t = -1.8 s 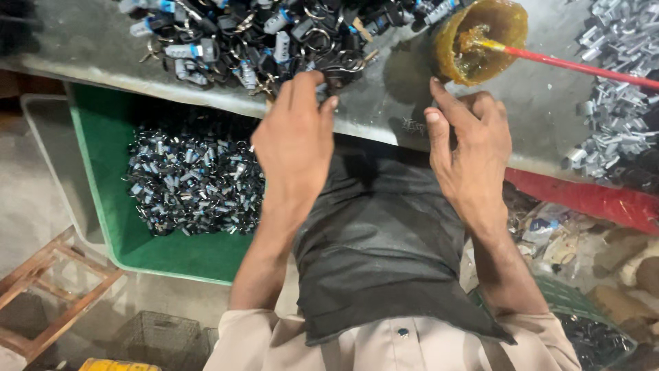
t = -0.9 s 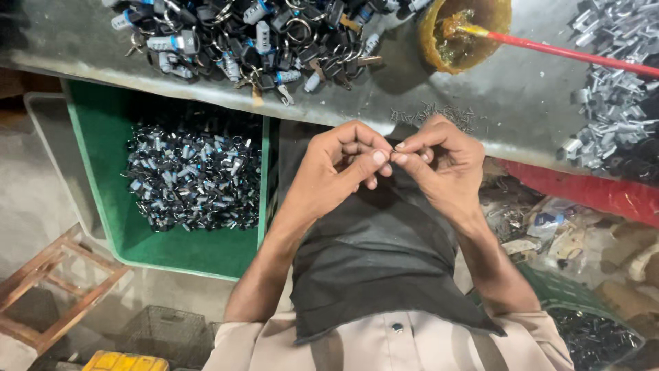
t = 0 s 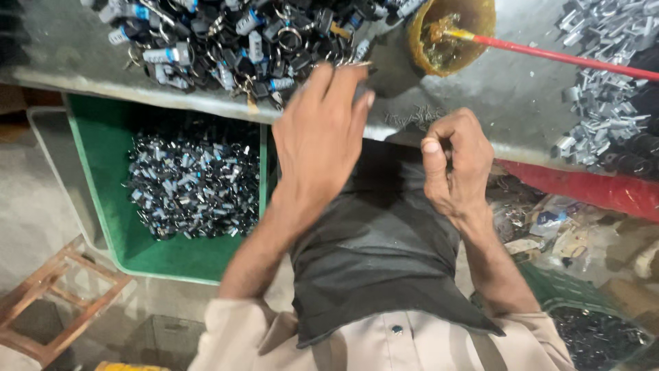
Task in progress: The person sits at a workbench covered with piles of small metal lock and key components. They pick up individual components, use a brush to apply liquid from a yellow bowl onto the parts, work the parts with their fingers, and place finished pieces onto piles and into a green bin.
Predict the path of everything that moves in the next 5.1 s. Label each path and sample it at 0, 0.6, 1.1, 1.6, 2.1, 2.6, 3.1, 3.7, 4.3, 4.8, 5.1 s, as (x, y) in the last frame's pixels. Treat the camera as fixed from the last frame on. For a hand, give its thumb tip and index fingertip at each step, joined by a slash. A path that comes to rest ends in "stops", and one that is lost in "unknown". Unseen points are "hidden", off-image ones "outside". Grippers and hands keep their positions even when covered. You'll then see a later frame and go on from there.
red-handled brush: (556, 57) (556, 57) (556, 57) (556, 57) (550, 62) (575, 52) (573, 28) stops
grey lock cylinder with keys: (321, 82) (345, 73) (353, 131) (384, 163) (409, 86) (409, 92) hidden hidden hidden hidden hidden
left hand: (370, 95)/(360, 79) (337, 85)/(335, 67) (344, 129)/(354, 113) (376, 172)/(390, 155) (390, 96)/(403, 88) (381, 97)/(401, 99) (251, 210)/(255, 203) (289, 234)/(292, 208) (363, 179)/(370, 164) (374, 178)/(381, 164) (376, 173)/(382, 160)
right hand: (423, 134)/(432, 137) (405, 159)/(413, 154) (402, 169)/(415, 163) (393, 172)/(406, 164) (555, 80)/(571, 68) (592, 67)/(582, 68) (458, 164)/(438, 156) (467, 178)/(447, 165) (404, 171)/(384, 163) (403, 152)/(384, 145) (406, 144)/(387, 137)

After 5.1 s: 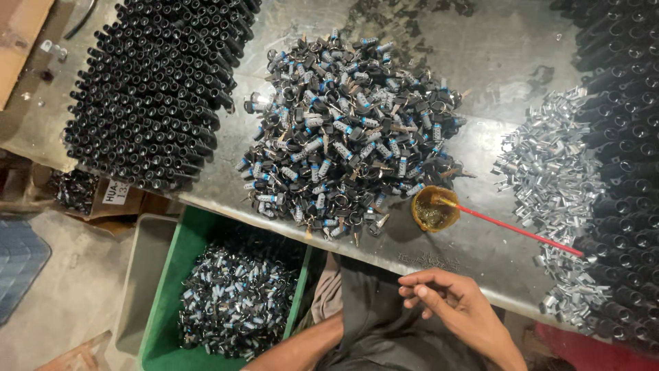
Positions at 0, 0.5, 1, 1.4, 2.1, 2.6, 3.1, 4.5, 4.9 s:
left hand: (400, 319)/(407, 307) (393, 316)/(401, 305) (391, 315)/(398, 305) (395, 313)/(402, 304) (386, 313)/(393, 308) (390, 294)/(398, 290) (339, 315)/(349, 314) (386, 236)/(383, 229) (341, 256)/(334, 245)
right hand: (420, 289)/(406, 282) (410, 293)/(395, 288) (396, 306)/(382, 300) (407, 312)/(402, 293) (393, 273)/(393, 258) (379, 289)/(380, 283) (386, 317)/(388, 312) (431, 277)/(431, 272) (420, 311)/(420, 307)

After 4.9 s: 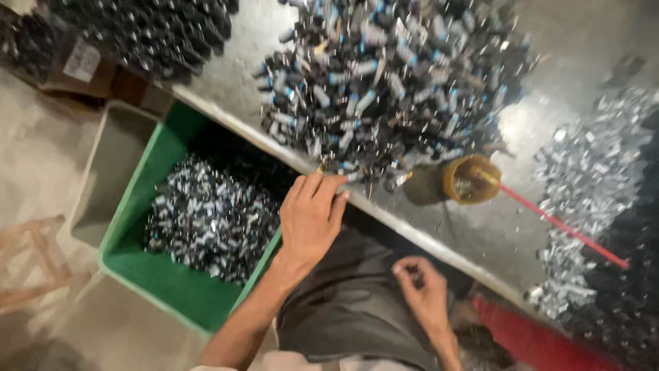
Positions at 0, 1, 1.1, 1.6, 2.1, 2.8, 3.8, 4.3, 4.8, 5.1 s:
grey lock cylinder with keys: hidden (346, 151) (332, 138) (394, 220) (402, 233) (408, 248) (433, 213) hidden hidden hidden
left hand: (348, 202)/(344, 190) (342, 139)/(343, 140) (329, 129)/(344, 139) (383, 209)/(392, 211) (397, 239)/(405, 228) (400, 247)/(413, 243) (409, 215)/(425, 213) (289, 201)/(291, 189) (396, 163)/(399, 161) (408, 166)/(401, 157)
right hand: (400, 269)/(401, 266) (377, 255)/(378, 260) (372, 256)/(376, 257) (407, 243)/(414, 239) (408, 246)/(420, 245) (411, 259)/(430, 251) (525, 240)/(523, 234) (403, 244)/(408, 224) (397, 245)/(402, 234) (405, 242)/(410, 235)

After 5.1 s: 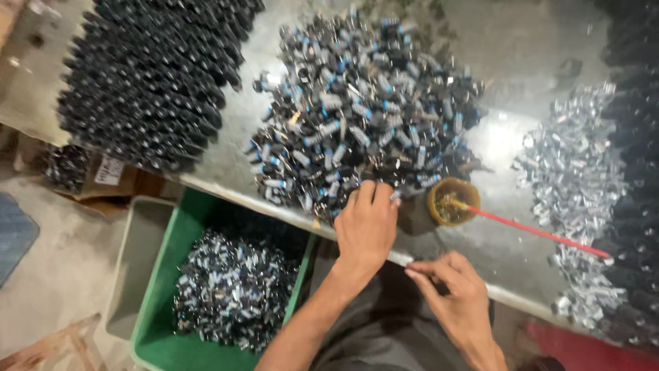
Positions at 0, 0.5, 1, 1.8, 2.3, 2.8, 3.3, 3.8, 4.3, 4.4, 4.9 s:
red-handled brush: (530, 229) (530, 229) (530, 229) (530, 229) (530, 229) (530, 229) (530, 229) (545, 245) (523, 235) stops
grey lock cylinder with keys: hidden (402, 230) (416, 270) (416, 275) (416, 284) (417, 286) (420, 297) (429, 229) (389, 264) (327, 290) hidden
left hand: (396, 201)/(386, 194) (393, 235)/(408, 227) (408, 276)/(416, 267) (411, 280)/(419, 269) (406, 285)/(419, 278) (407, 285)/(419, 279) (410, 290)/(427, 291) (415, 233)/(427, 231) (373, 261)/(396, 257) (318, 283)/(334, 274) (414, 205)/(406, 200)
right hand: (413, 275)/(416, 266) (438, 267)/(441, 263) (425, 282)/(432, 274) (424, 290)/(436, 290) (420, 294)/(433, 293) (422, 295)/(439, 295) (420, 304)/(454, 284) (548, 247)/(554, 247) (507, 257)/(503, 243) (487, 273)/(482, 253) (487, 304)/(488, 265)

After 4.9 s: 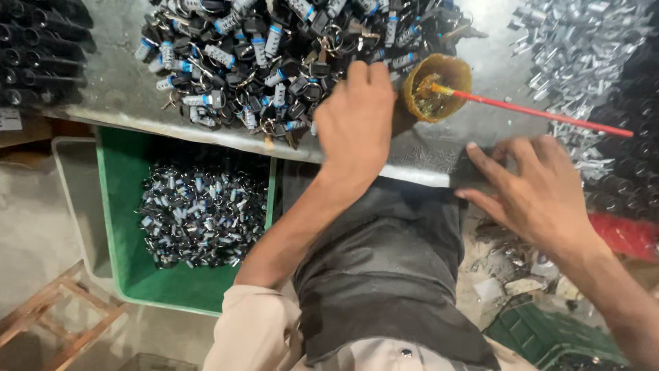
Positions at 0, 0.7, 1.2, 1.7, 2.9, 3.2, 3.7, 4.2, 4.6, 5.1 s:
grey lock cylinder with keys: hidden (323, 130) (405, 176) (407, 187) hidden hidden hidden hidden hidden hidden
grey lock cylinder with keys: hidden (358, 95) (358, 95) (358, 95) (358, 95) (359, 120) (361, 165) (390, 185) (392, 191) (379, 203)
left hand: (383, 91)/(372, 86) (328, 134)/(345, 131) (397, 183)/(407, 170) (392, 187)/(407, 176) (241, 196)/(241, 180) (359, 101)/(366, 88) (355, 169)/(369, 160) (383, 194)/(394, 180) (381, 194)/(399, 187) (363, 198)/(407, 188)
right hand: (466, 192)/(470, 151) (483, 197)/(486, 196) (413, 186)/(424, 182) (438, 188)/(471, 148) (474, 197)/(478, 172) (464, 202)/(468, 173) (448, 195)/(455, 193) (400, 196)/(411, 193) (402, 203)/(410, 196) (404, 203)/(403, 178)

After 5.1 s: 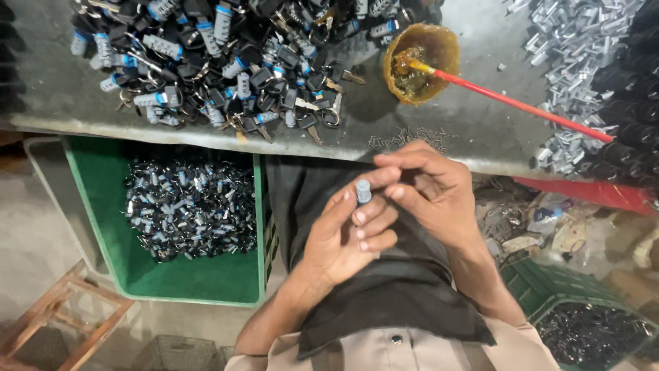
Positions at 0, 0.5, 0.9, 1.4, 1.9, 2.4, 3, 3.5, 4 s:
grey lock cylinder with keys: (364, 193) (366, 203) (362, 197) (352, 174) (350, 163) (349, 172) (356, 172) (358, 166) (359, 166)
left hand: (346, 189)/(393, 173) (348, 200)/(390, 178) (346, 196)/(384, 167) (342, 181)/(358, 159) (333, 168)/(354, 158) (332, 174)/(357, 151) (340, 179)/(349, 160) (351, 181)/(349, 163) (356, 180)/(352, 166)
right hand: (392, 188)/(389, 161) (387, 185)/(387, 164) (379, 180)/(387, 157) (435, 186)/(387, 144) (444, 201)/(383, 158) (425, 203)/(370, 166) (432, 191)/(371, 171) (454, 187)/(377, 162) (418, 197)/(372, 157)

